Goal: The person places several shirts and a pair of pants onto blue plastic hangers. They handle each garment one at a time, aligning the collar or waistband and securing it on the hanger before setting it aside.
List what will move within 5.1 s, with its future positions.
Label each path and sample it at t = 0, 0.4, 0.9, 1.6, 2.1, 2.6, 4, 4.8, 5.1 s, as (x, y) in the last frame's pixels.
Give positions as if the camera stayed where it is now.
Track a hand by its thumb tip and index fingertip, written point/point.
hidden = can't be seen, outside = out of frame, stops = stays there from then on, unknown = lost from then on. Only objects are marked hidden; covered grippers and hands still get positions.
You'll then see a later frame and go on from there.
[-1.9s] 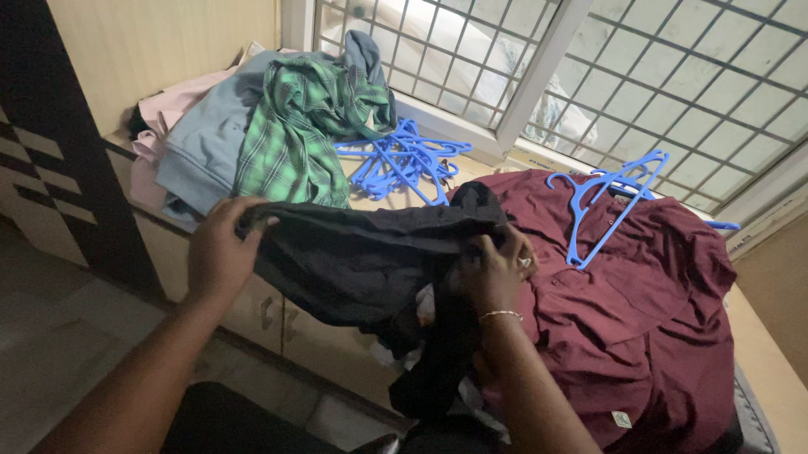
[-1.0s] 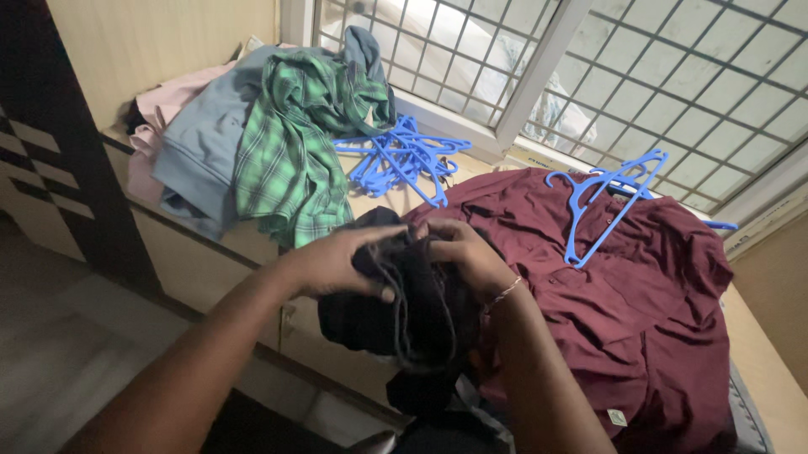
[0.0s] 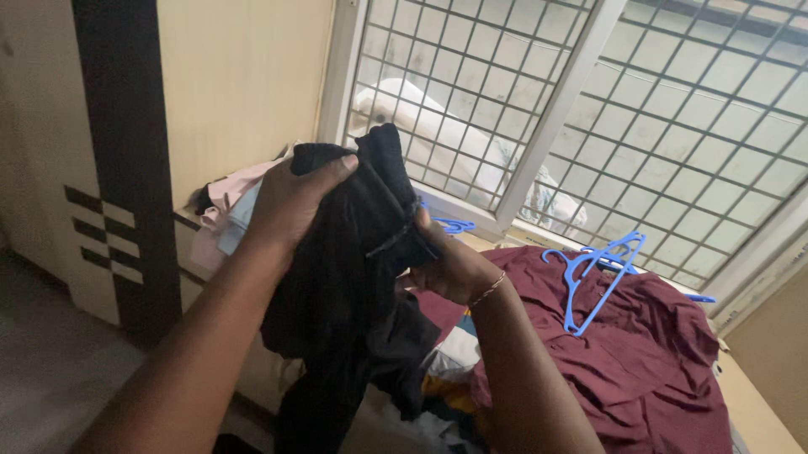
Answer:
black pants: (347, 277) (341, 287) (366, 280) (318, 213) (312, 235) (312, 243) (303, 240) (299, 246) (299, 237)
left hand: (350, 161)/(352, 162) (344, 162)/(330, 151) (354, 289)/(347, 273) (319, 125)/(295, 114) (326, 203)/(297, 175) (325, 199)/(300, 174) (310, 193)/(305, 183) (304, 198)/(298, 200) (321, 202)/(302, 199)
right hand: (425, 219)/(389, 230) (388, 235)/(374, 222) (436, 215)/(412, 206) (389, 138)/(398, 138) (333, 192)/(330, 162) (324, 199)/(324, 166) (318, 202)/(314, 175) (315, 224)/(317, 191) (315, 236)/(320, 230)

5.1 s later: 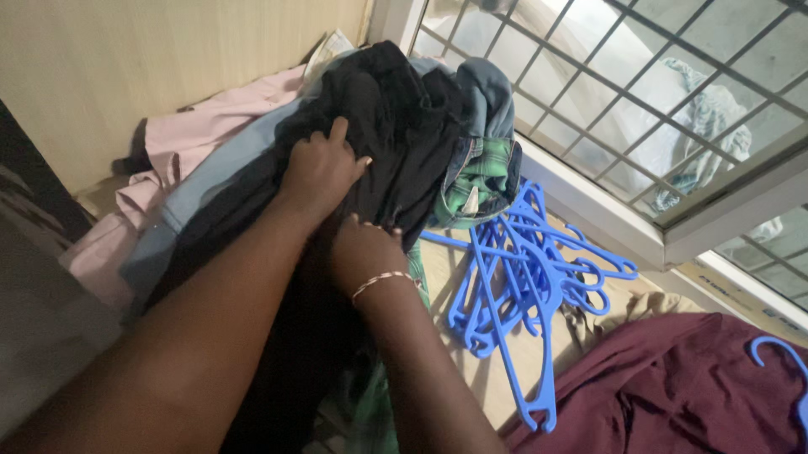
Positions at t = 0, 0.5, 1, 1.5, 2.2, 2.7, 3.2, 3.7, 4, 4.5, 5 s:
black pants: (322, 233) (306, 236) (298, 219) (293, 221) (301, 210) (300, 226) (294, 235) stops
left hand: (366, 167)/(335, 158) (360, 170)/(337, 148) (361, 235)/(354, 212) (360, 270)/(341, 227) (368, 293)/(344, 241) (356, 356)/(342, 299) (387, 419)/(387, 384) outside outside outside/(624, 440) outside/(626, 447)
right hand: (347, 239)/(358, 219) (317, 252)/(347, 227) (336, 262)/(330, 229) (333, 275)/(334, 236) (352, 405)/(375, 336) (347, 417)/(369, 348) outside/(432, 421) outside/(598, 440) (588, 427)/(592, 399) (595, 432)/(588, 408) outside

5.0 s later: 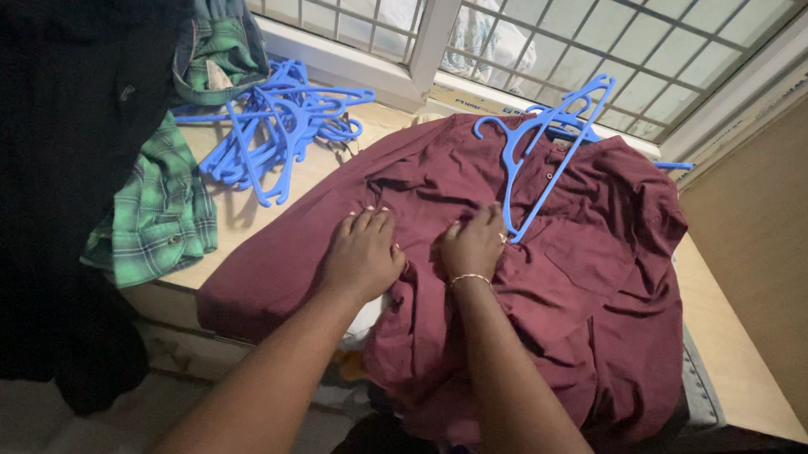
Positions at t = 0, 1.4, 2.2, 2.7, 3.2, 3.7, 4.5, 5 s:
blue plastic hanger: (545, 151) (378, 184) (359, 158) (356, 169) (367, 158) (383, 198) (118, 75) (42, 93)
left hand: (397, 246)/(388, 218) (416, 236)/(389, 204) (367, 195)/(363, 194) (391, 223)/(376, 206) (375, 241)/(378, 223) (323, 218)/(329, 208) (84, 157)/(116, 147) (33, 143)/(57, 139)
right hand: (458, 221)/(482, 204) (475, 218)/(471, 203) (372, 248)/(374, 220) (404, 237)/(431, 206) (397, 241)/(394, 215) (391, 241)/(388, 228) (270, 214)/(294, 174) (277, 246)/(295, 236)

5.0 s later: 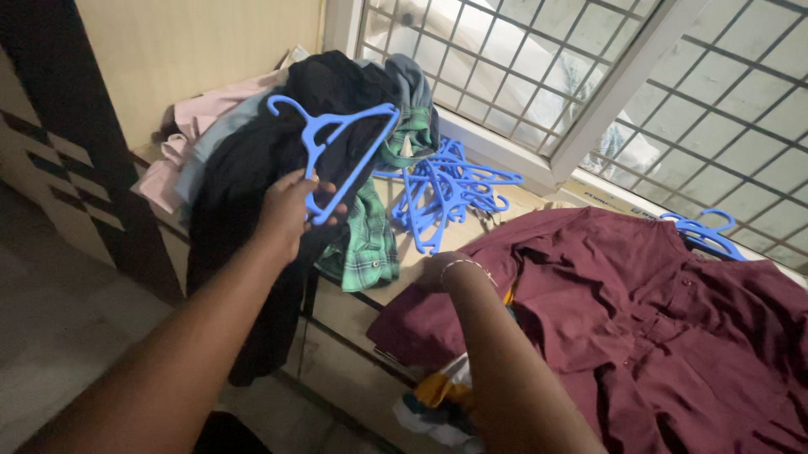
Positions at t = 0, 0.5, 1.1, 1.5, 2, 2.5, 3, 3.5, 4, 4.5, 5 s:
blue plastic hanger: (338, 151) (400, 146) (430, 165) stops
maroon button-up shirt: (638, 334) (638, 334) (638, 334) (638, 334) (638, 334) (671, 375) (678, 377) (650, 374) (630, 428) (597, 417) (591, 399)
blue plastic hanger: hidden hidden hidden hidden hidden (695, 243) (695, 243) (628, 251) (586, 311) (605, 310) (589, 305)
white, orange and teal striped shirt: (444, 388) (444, 388) (444, 388) (444, 388) (444, 388) (444, 388) (444, 388) (737, 291) (675, 308) (701, 328) (670, 297)
left hand: (315, 179)/(324, 178) (382, 159)/(391, 163) (447, 199)/(427, 177) (447, 259)/(456, 240) (432, 262)/(439, 235) (427, 248)/(432, 229) (436, 262)/(437, 229) (439, 259)/(437, 220) (492, 297)/(467, 295) (499, 303)/(487, 278) (475, 292)/(472, 266)
right hand: (419, 282)/(430, 277) (425, 288)/(430, 276) (430, 291)/(427, 263) (445, 292)/(441, 288) (438, 268)/(439, 254) (395, 324)/(397, 335) (547, 271)/(593, 283) (507, 274)/(512, 250) (487, 338)/(474, 323) (621, 326)/(642, 306) (657, 317)/(663, 302)

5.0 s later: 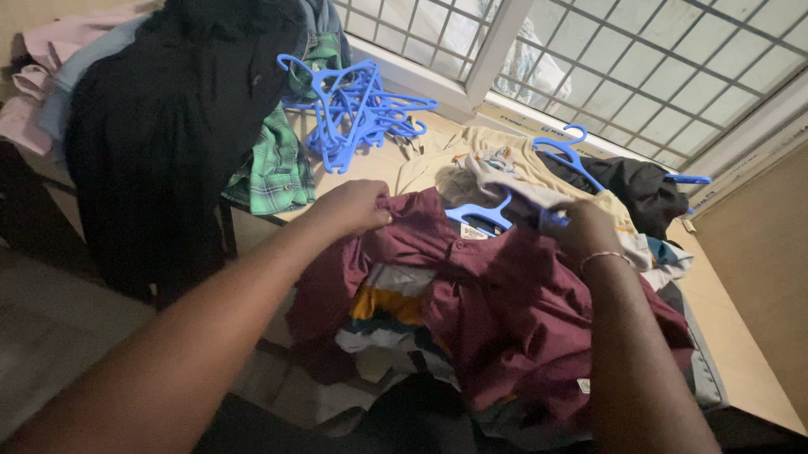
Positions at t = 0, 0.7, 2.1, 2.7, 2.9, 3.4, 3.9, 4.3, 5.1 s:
maroon button-up shirt: (499, 303) (466, 298) (428, 297) (427, 291) (429, 293) (422, 298) stops
blue plastic hanger: (481, 213) (492, 206) (420, 174) (430, 164) stops
white, orange and teal striped shirt: (555, 206) (551, 230) (565, 249) stops
left hand: (388, 221)/(384, 198) (357, 190)/(358, 171) (392, 212)/(400, 207) (393, 206)/(401, 203) (390, 207)/(405, 203) (403, 217)/(399, 204) (401, 221)/(397, 212) (398, 224)/(399, 210) (399, 216)/(398, 208)
right hand: (547, 224)/(551, 212) (538, 181)/(581, 138) (459, 206)/(469, 187) (404, 202)/(421, 200) (403, 214)/(420, 206) (412, 211)/(414, 205) (407, 209)/(412, 207) (409, 209)/(412, 202) (412, 211)/(414, 211)

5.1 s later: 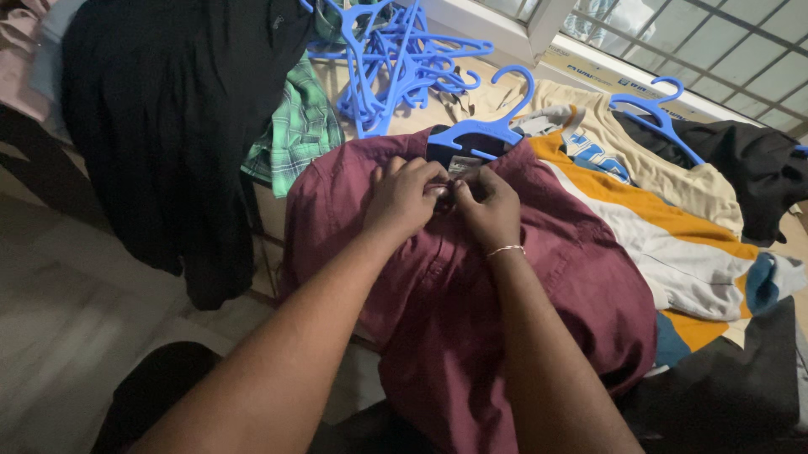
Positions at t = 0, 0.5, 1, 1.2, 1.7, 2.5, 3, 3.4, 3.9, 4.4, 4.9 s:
blue plastic hanger: (485, 129) (485, 129) (485, 129) (485, 129) (485, 129) (485, 129) (485, 129) (485, 129) (479, 139) (476, 147) (474, 150)
left hand: (443, 190)/(443, 180) (439, 191)/(442, 181) (439, 192)/(444, 183) (439, 192)/(442, 183) (448, 193)/(438, 186) (445, 191)/(439, 185) (436, 186)/(429, 177) (455, 208)/(447, 194) (454, 214)/(446, 202) (441, 198)/(443, 189) (438, 204)/(439, 190)
right hand: (458, 184)/(461, 183) (454, 191)/(460, 190) (457, 185)/(459, 185) (455, 184)/(461, 185) (459, 185)/(467, 189) (454, 188)/(463, 186) (487, 179)/(495, 173) (482, 182)/(486, 174) (484, 172)/(497, 164) (446, 189)/(460, 202) (439, 202)/(457, 197)

